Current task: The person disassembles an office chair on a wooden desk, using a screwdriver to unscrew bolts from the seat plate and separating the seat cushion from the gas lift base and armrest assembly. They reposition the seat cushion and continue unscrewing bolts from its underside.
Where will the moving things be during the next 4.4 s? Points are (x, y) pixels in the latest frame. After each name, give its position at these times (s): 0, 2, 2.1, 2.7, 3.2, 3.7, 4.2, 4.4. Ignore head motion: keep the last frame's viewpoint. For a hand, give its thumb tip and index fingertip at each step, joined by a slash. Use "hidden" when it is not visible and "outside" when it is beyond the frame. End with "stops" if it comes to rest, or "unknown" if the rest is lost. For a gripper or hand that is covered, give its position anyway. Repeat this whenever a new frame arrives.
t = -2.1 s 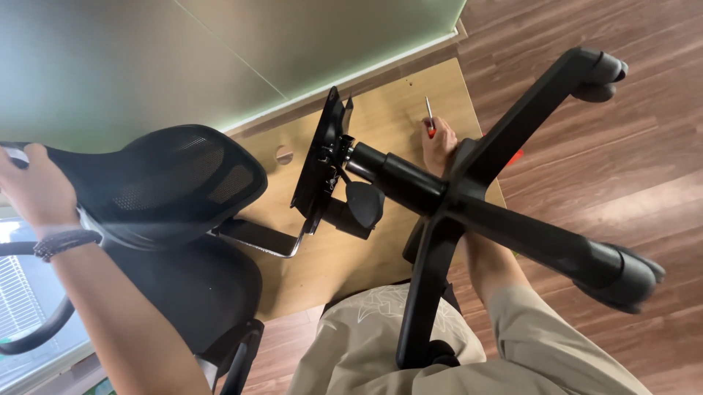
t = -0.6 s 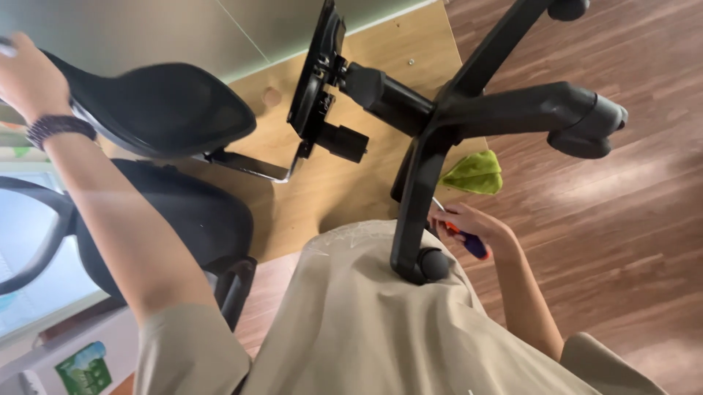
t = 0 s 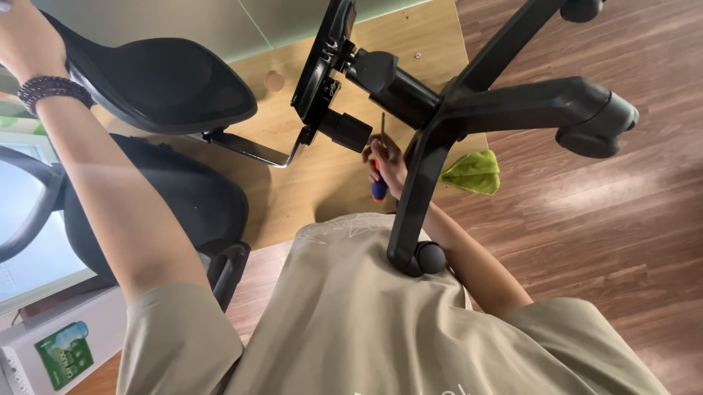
orange and blue screwdriver: (378, 165) (377, 163) (377, 164) (377, 164) (406, 195) (481, 216) (457, 190) (460, 190)
black chair frame with backrest and wheeled base: (371, 72) (373, 70) (374, 69) (372, 68) (380, 69) (384, 68) (385, 67) (390, 62)
left hand: (24, 17)/(29, 17) outside outside outside outside outside (51, 7)/outside outside
right hand: (372, 143)/(367, 150) (375, 140)/(372, 151) (377, 140)/(373, 150) (375, 141)/(372, 151) (393, 178)/(382, 186) (480, 202)/(458, 185) (453, 163)/(452, 161) (456, 150)/(437, 159)

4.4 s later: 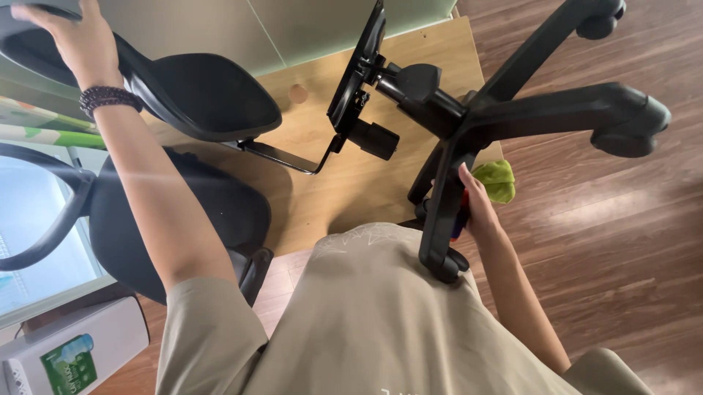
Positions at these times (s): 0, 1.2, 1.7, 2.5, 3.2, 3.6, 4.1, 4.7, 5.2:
orange and blue screwdriver: (465, 204) hidden hidden (493, 192) (503, 197) (503, 186) (432, 202) (298, 267) (236, 265)
black chair frame with backrest and wheeled base: (398, 82) (423, 74) (425, 79) (420, 73) (413, 71) (408, 77) stops
black seat cushion with armrests: (180, 228) (180, 228) (180, 228) (180, 228) (180, 228) (180, 228) (180, 228) (163, 264) (164, 278)
left hand: (88, 10)/(12, 7) (170, 33)/(116, 30) (190, 65)/(155, 52) (195, 63)/(191, 71) (203, 68)/(145, 56) (267, 79)/(255, 59) (255, 183)/(248, 164) (249, 276)/(208, 253) (251, 313)/(221, 309)
right hand: (461, 166)/(442, 174) (484, 165)/(470, 166) (485, 168)/(479, 159) (492, 156)/(476, 161) (482, 165)/(487, 169) (474, 173)/(498, 174) (419, 214)/(413, 163) (299, 281)/(291, 255) (237, 280)/(234, 257)

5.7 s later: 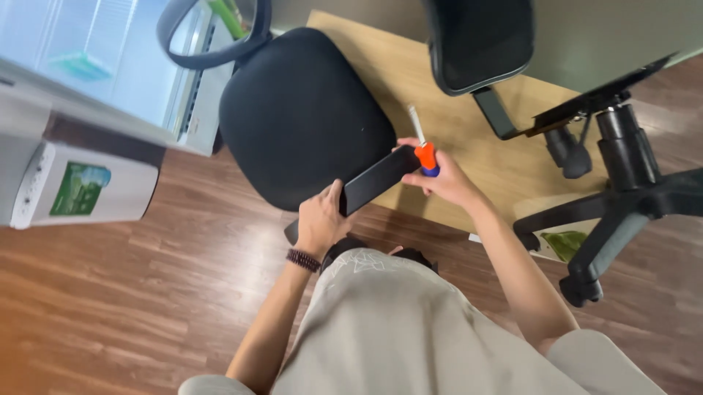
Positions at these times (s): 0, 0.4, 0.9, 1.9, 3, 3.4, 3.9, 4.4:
orange and blue screwdriver: (425, 154) (425, 156) (435, 157) (380, 93) (373, 96) (339, 80) (357, 3) outside
black seat cushion with armrests: (305, 118) (301, 120) (308, 113) (307, 127) (306, 133) (269, 132) (243, 61) (268, 51)
left hand: (356, 211)/(340, 188) (350, 193)/(331, 184) (221, 134)/(233, 148) (226, 149)/(231, 160) (219, 154)/(236, 167) (173, 175)/(196, 175) (144, 122)/(164, 112) (152, 113)/(180, 104)
right hand: (404, 182)/(401, 146) (406, 185)/(403, 153) (431, 157)/(413, 154) (366, 97)/(377, 109) (359, 105)/(375, 115) (327, 108)/(346, 100) (343, 69)/(355, 23) (353, 52)/outside

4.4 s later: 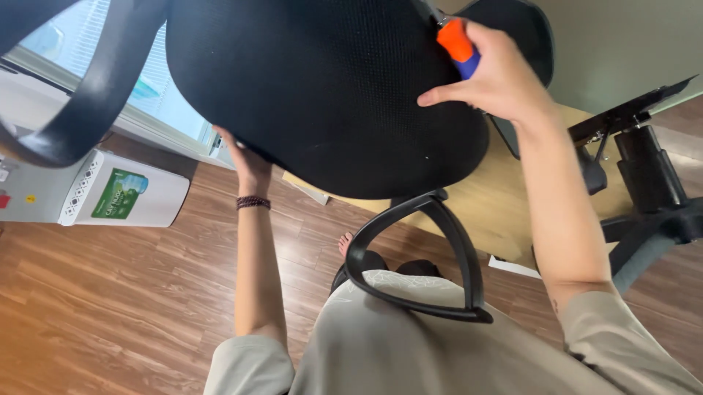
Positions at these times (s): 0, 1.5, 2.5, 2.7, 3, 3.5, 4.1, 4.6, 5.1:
orange and blue screwdriver: (453, 37) (461, 250) (530, 191) (495, 158) (444, 151) (443, 153) (448, 158) (452, 160) (462, 167)
black seat cushion with armrests: (327, 82) (421, 159) (438, 173) (442, 176) (447, 180) (446, 175) (455, 180) (468, 182) (468, 187)
left hand: (213, 133)/(233, 121) (345, 160)/(370, 145) unknown
right hand: (426, 107)/(441, 39) (470, 254)/(472, 220) (507, 201)/(522, 180) (481, 165)/(494, 145) (438, 159)/(445, 140) (443, 162)/(446, 144) (449, 166)/(454, 149) (455, 168)/(461, 151) (463, 176)/(472, 162)

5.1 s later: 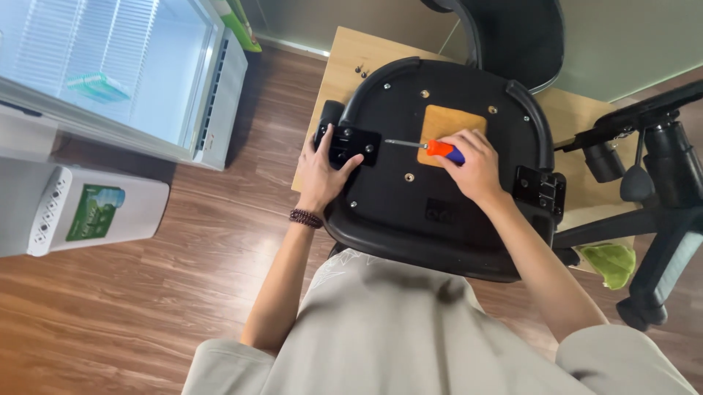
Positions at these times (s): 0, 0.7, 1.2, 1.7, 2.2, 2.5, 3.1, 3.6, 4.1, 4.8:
orange and blue screwdriver: (435, 148) (444, 127) (447, 120) (447, 125) (447, 128) (447, 125) (444, 131) (444, 130) (437, 134) (441, 135)
black seat cushion with armrests: (443, 166) (468, 167) (467, 160) (472, 163) (470, 165) (468, 162) (467, 165) (468, 163) stops
bunch of small black bolts: (361, 71) (361, 71) (360, 72) (365, 82) (358, 83) (360, 77) (365, 67) (365, 73) (368, 73) (382, 62)
left hand: (362, 160)/(327, 125) (390, 169)/(353, 136) (372, 99)/(378, 86) (374, 100)/(377, 98) (350, 89)/(355, 90) (358, 78)/(360, 80) (355, 67)/(363, 67) (357, 85)/(354, 62) (375, 79)/(368, 62) (372, 62)/(362, 40)
right hand: (437, 157)/(444, 142) (439, 138)/(450, 124) (439, 130)/(451, 116) (441, 133)/(452, 117) (439, 136)/(450, 120) (439, 134)/(449, 118) (437, 139)/(446, 122) stops

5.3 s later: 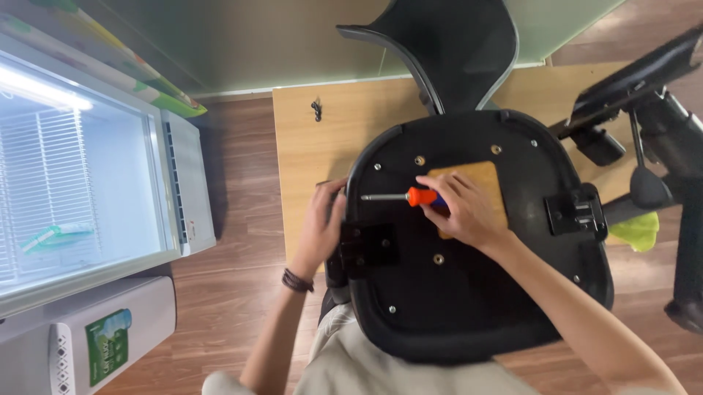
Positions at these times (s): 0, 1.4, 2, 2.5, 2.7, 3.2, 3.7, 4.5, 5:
orange and blue screwdriver: (417, 196) (428, 204) (417, 204) (409, 199) (408, 204) (413, 206) (409, 214) (407, 218) (397, 221)
left hand: (342, 197)/(343, 182) (393, 234)/(369, 204) (392, 228)/(373, 198) (386, 226)/(374, 198) (389, 231)/(374, 203) (406, 243)/(364, 211) (403, 247)/(352, 216) (399, 246)/(357, 216) (406, 252)/(384, 201)
right hand: (423, 205)/(420, 179) (441, 196)/(434, 160) (426, 200)/(418, 162) (417, 197)/(411, 161) (417, 203)/(408, 167) (414, 203)/(413, 170) (407, 213)/(405, 176) (404, 215)/(403, 179) (397, 223)/(395, 184)

